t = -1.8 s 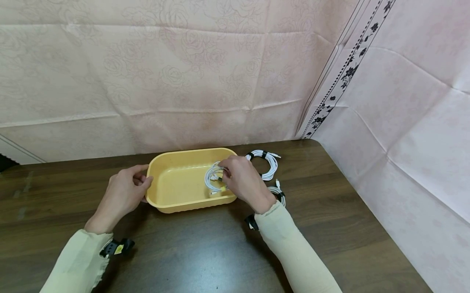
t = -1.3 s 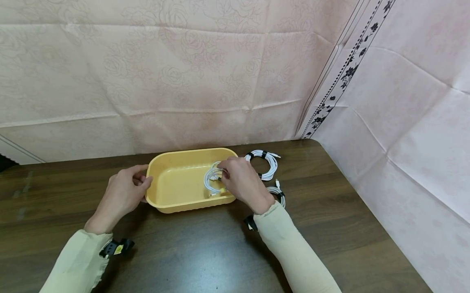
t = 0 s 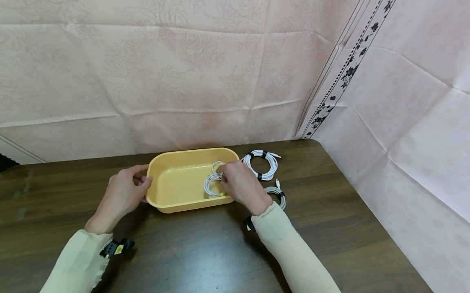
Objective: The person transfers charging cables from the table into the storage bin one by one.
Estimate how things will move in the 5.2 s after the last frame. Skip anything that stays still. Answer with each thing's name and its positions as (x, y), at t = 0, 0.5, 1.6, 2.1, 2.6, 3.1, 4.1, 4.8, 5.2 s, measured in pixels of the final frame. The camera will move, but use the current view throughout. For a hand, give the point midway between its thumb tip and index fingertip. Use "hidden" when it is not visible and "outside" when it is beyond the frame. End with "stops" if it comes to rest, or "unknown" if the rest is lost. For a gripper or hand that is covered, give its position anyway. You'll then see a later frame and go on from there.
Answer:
right hand: (224, 181) (223, 182) (223, 184) (223, 184) (224, 184) (224, 183) (215, 187) (217, 191) (215, 193)

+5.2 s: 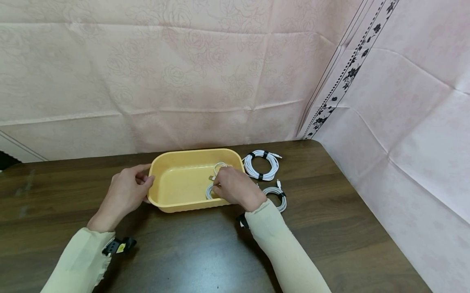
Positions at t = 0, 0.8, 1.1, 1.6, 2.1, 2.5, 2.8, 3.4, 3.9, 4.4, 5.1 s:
right hand: (216, 192) (218, 183) (218, 182) (218, 183) (220, 182) (221, 182) (222, 182) (221, 177) (223, 175) (225, 173) (228, 170)

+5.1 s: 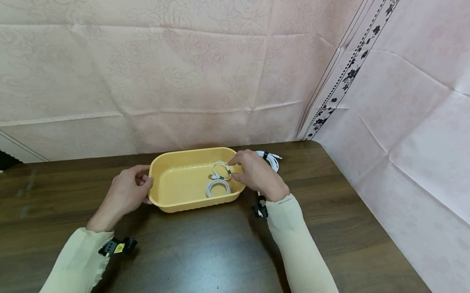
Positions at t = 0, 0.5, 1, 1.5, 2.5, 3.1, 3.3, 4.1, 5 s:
right hand: (228, 170) (230, 169) (234, 167) (237, 165) (240, 165) (243, 164) (244, 165) (247, 169) (249, 169)

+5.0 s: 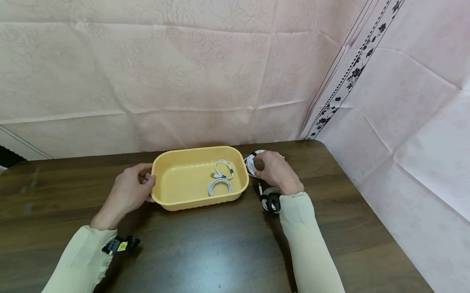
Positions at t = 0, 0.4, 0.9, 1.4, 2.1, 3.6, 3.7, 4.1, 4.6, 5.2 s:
right hand: (252, 168) (253, 168) (254, 168) (253, 171) (253, 174) (258, 176) stops

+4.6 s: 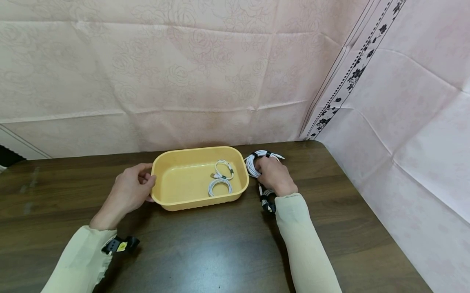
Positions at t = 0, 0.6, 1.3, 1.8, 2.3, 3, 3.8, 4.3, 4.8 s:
right hand: (258, 176) (258, 175) (258, 173) (258, 173) (258, 172) (258, 171) (258, 169) stops

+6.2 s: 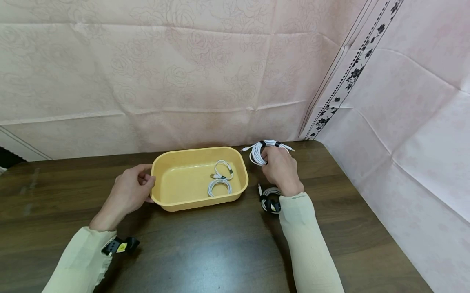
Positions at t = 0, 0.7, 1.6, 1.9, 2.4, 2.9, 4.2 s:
large white cable coil with black straps: (267, 154) (266, 152) (265, 151) (265, 151) (264, 149) (263, 149) (260, 148)

